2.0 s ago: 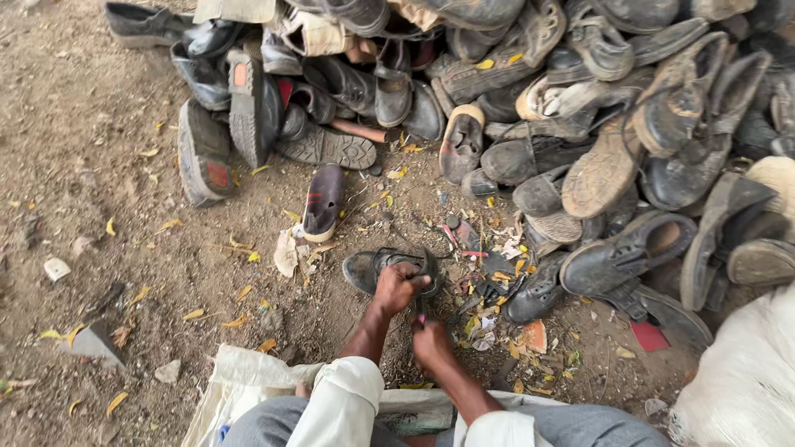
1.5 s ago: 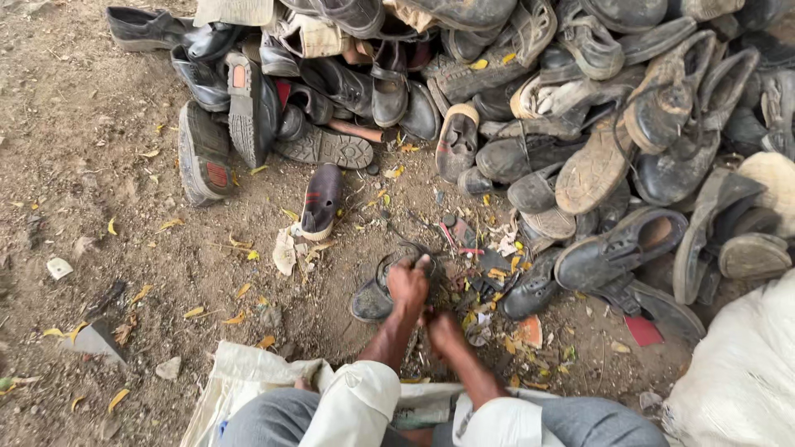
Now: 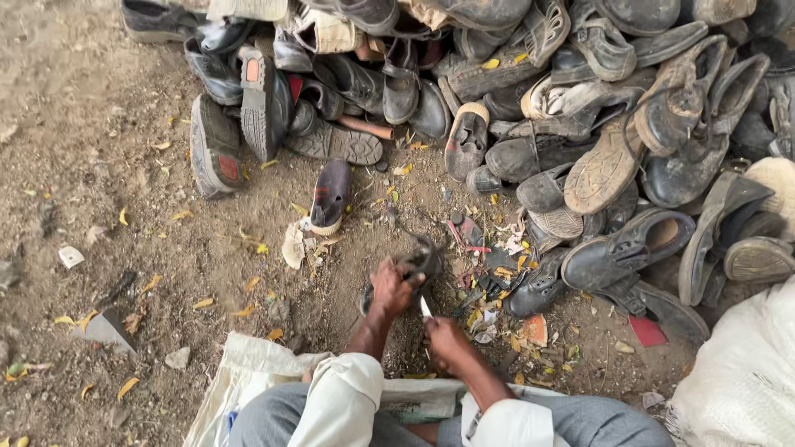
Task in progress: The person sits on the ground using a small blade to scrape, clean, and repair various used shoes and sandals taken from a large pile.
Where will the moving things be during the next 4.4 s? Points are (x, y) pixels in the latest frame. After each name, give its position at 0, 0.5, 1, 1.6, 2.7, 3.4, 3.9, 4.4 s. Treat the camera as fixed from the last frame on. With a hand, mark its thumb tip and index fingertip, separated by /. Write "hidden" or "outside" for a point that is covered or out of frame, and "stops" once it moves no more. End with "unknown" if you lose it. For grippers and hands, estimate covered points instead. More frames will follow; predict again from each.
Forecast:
small knife with pink handle: (426, 312) hidden hidden hidden (424, 345) (415, 336) (443, 314) (440, 323)
dusty black shoe (upper): (402, 276) (405, 271) (402, 269) (401, 270) (394, 269) (390, 270) (391, 311) (390, 305)
left hand: (423, 279)/(422, 266) (424, 272)/(420, 268) (415, 262)/(415, 261) (402, 257)/(399, 260) (432, 274)/(422, 278) (435, 263)/(419, 267) (438, 299)/(422, 271) (422, 275)/(413, 277)
right hand: (431, 322)/(427, 331) (417, 320)/(416, 339) (408, 347)/(398, 362) (408, 349)/(397, 367) (426, 353)/(430, 373) (412, 330)/(412, 347) (443, 318)/(449, 335) (442, 332)/(442, 345)

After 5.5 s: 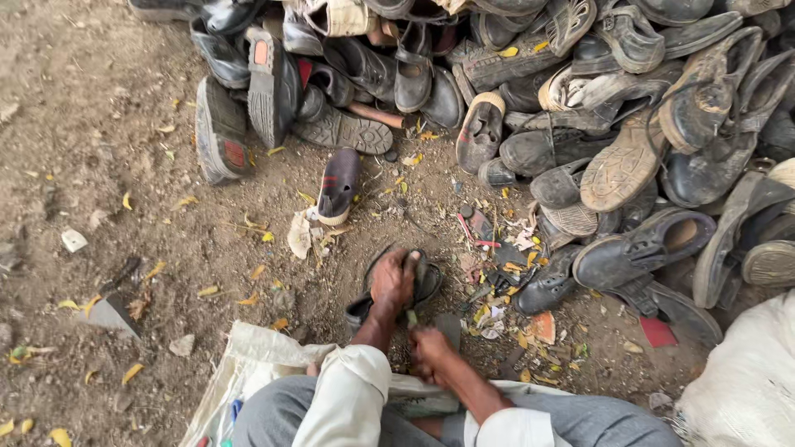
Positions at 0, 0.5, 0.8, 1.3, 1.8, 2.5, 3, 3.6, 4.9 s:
small knife with pink handle: (412, 322) (430, 312) (419, 314) (418, 327) (417, 337) (414, 349) (403, 370) (460, 342) (427, 318)
dusty black shoe (upper): (397, 286) (406, 280) (399, 280) (400, 277) (400, 277) (400, 277) (399, 274) (415, 263) hidden
left hand: (415, 255)/(409, 261) (439, 280)/(412, 245) (426, 278)/(407, 255) (427, 271)/(406, 248) (423, 266)/(406, 252) (425, 264)/(407, 244) (414, 249)/(396, 243) (427, 267)/(406, 222) outside
right hand: (409, 325)/(414, 346) (428, 311)/(432, 334) (419, 319)/(421, 339) (418, 336)/(424, 357) (420, 344)/(424, 365) (416, 357)/(423, 381) (401, 372)/(407, 384) (464, 358)/(469, 373) (435, 338)/(440, 340)

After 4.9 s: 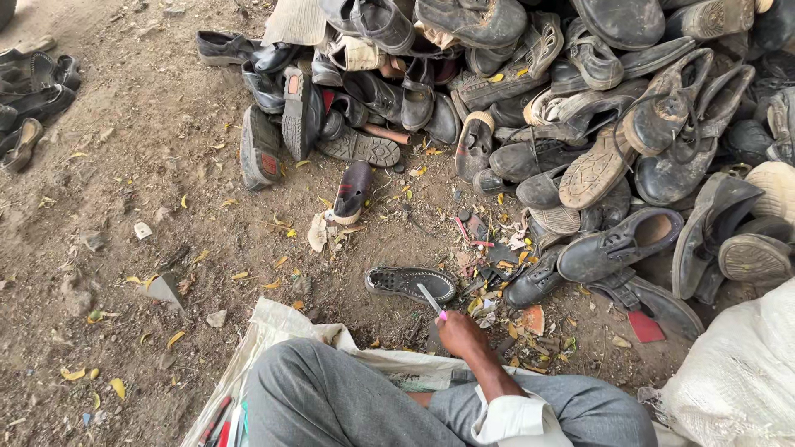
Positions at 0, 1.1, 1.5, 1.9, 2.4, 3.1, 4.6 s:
small knife with pink handle: (434, 304) (476, 284) (455, 289) (445, 296) hidden hidden (462, 286)
dark shoe sole: (411, 284) (388, 249) hidden hidden hidden hidden hidden
small black shoe with strap: (489, 181) (489, 181) (489, 181) (489, 181) hidden hidden (422, 251)
left hand: (122, 349)/(110, 336) (365, 252)/(370, 234) (262, 178)/(240, 174) (429, 230)/(426, 217) (514, 191)/(494, 169) (519, 189)/(501, 169) (437, 261)/(437, 257)
right hand: (439, 321)/(445, 325) (472, 307)/(477, 305) (454, 310)/(460, 311) (448, 317)/(453, 319) (448, 331)/(449, 321) (445, 322)/(448, 319) (463, 301)/(466, 305)

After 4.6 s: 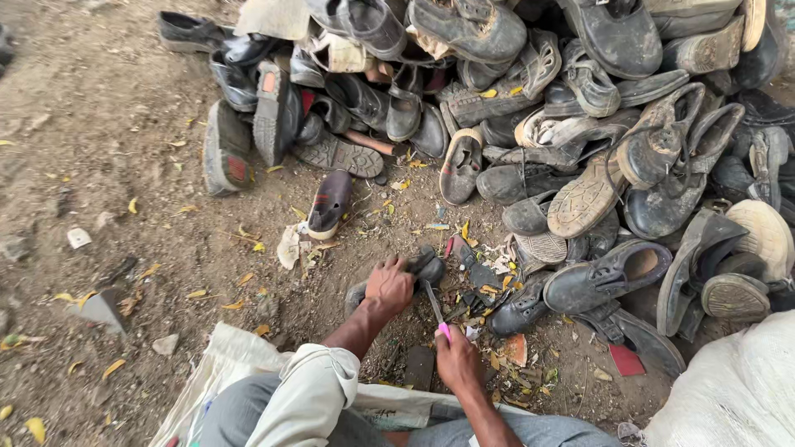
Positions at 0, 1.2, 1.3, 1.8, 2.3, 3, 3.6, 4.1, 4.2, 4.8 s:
small knife with pink handle: (439, 315) (441, 320) (442, 321) (443, 323) (432, 312) (418, 295) (423, 314) (422, 307) (418, 316) (412, 320)
small black shoe with strap: (397, 279) (402, 285) (403, 286) (405, 290) (409, 279) (406, 277) (410, 276) (413, 271) stops
left hand: (412, 288)/(412, 282) (415, 290)/(413, 276) (419, 293)/(409, 279) (415, 291)/(411, 281) (403, 301)/(390, 285) (407, 304)/(401, 287) (408, 292)/(399, 293) (411, 292)/(406, 295) (410, 289)/(408, 291) (408, 291)/(406, 285)
right hand: (440, 332)/(443, 335) (441, 338)/(444, 342) (441, 338)/(444, 340) (441, 335)/(443, 338) (433, 332)/(439, 329) (423, 311)/(424, 317) (427, 332)/(429, 334) (425, 319)/(417, 330) (421, 321)/(413, 335) (414, 329)/(408, 342)

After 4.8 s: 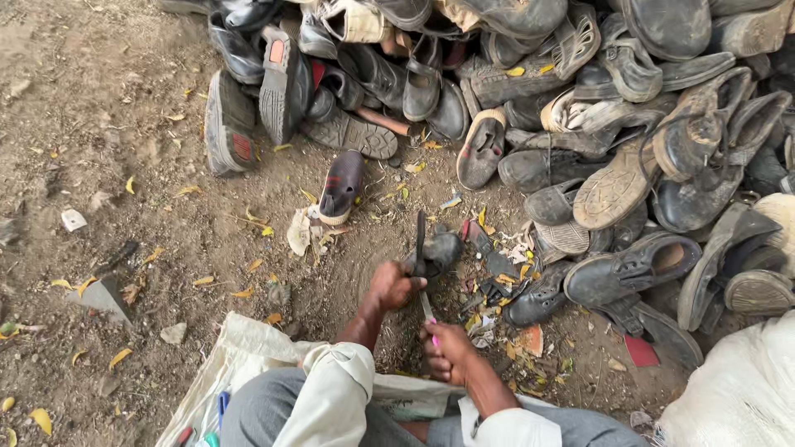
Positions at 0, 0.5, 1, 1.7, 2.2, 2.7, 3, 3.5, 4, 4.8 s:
small knife with pink handle: (429, 314) (420, 320) (414, 314) (409, 331) (420, 335) (431, 314) (434, 304) (427, 310) (412, 315) (420, 321)
small black shoe with strap: (427, 261) (425, 259) (420, 255) (417, 250) (423, 266) (420, 253) (419, 243) (420, 238) (418, 240) (420, 251)
left hand: (424, 284)/(421, 278) (423, 283)/(421, 279) (424, 273)/(421, 272) (417, 262)/(417, 259) (408, 321)/(407, 319) (420, 315)/(413, 304) (437, 286)/(426, 287) (438, 277)/(434, 272) (439, 267)/(434, 268) (421, 290)/(423, 285)
right hand: (431, 324)/(425, 337) (417, 330)/(413, 343) (411, 332)/(403, 346) (400, 342)/(396, 355) (419, 346)/(414, 354) (429, 320)/(425, 325) (428, 306)/(426, 317) (422, 322)/(420, 331) (411, 326)/(410, 338) (417, 331)/(414, 341)

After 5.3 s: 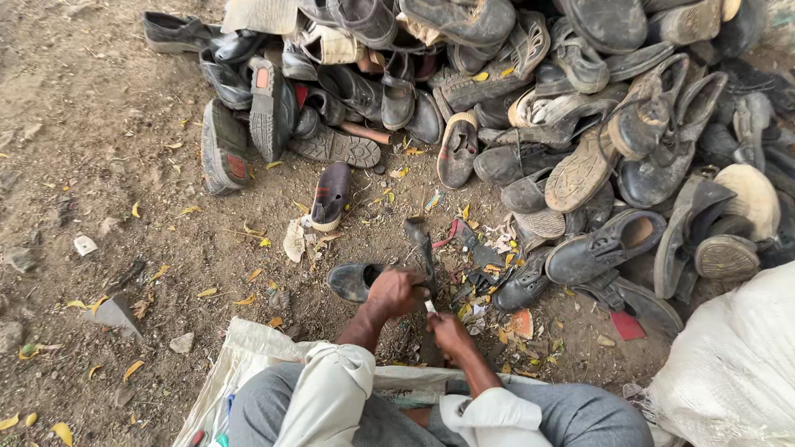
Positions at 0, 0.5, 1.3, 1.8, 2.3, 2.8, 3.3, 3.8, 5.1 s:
small knife with pink handle: (430, 308) (426, 304) (408, 316) (404, 307) (404, 313) (412, 307) (404, 277) (411, 313) (422, 303)
small black shoe with strap: (376, 283) (375, 280) (377, 277) (380, 279) (379, 283) (388, 282) (402, 271) (397, 270) (402, 244)
left hand: (427, 290)/(424, 285) (424, 273)/(417, 271) (421, 265)/(414, 265) (421, 261)/(415, 259) (413, 267)/(406, 269) (396, 286)/(390, 282) (406, 290)/(396, 289) (408, 279)/(400, 283) (423, 268)/(414, 278)
right hand: (431, 314)/(429, 331) (427, 317)/(426, 335) (405, 329)/(405, 347) (401, 312)/(401, 333) (403, 321)/(404, 338) (416, 316)/(410, 327) (415, 294)/(419, 301) (412, 316)/(412, 323) (427, 309)/(424, 323)

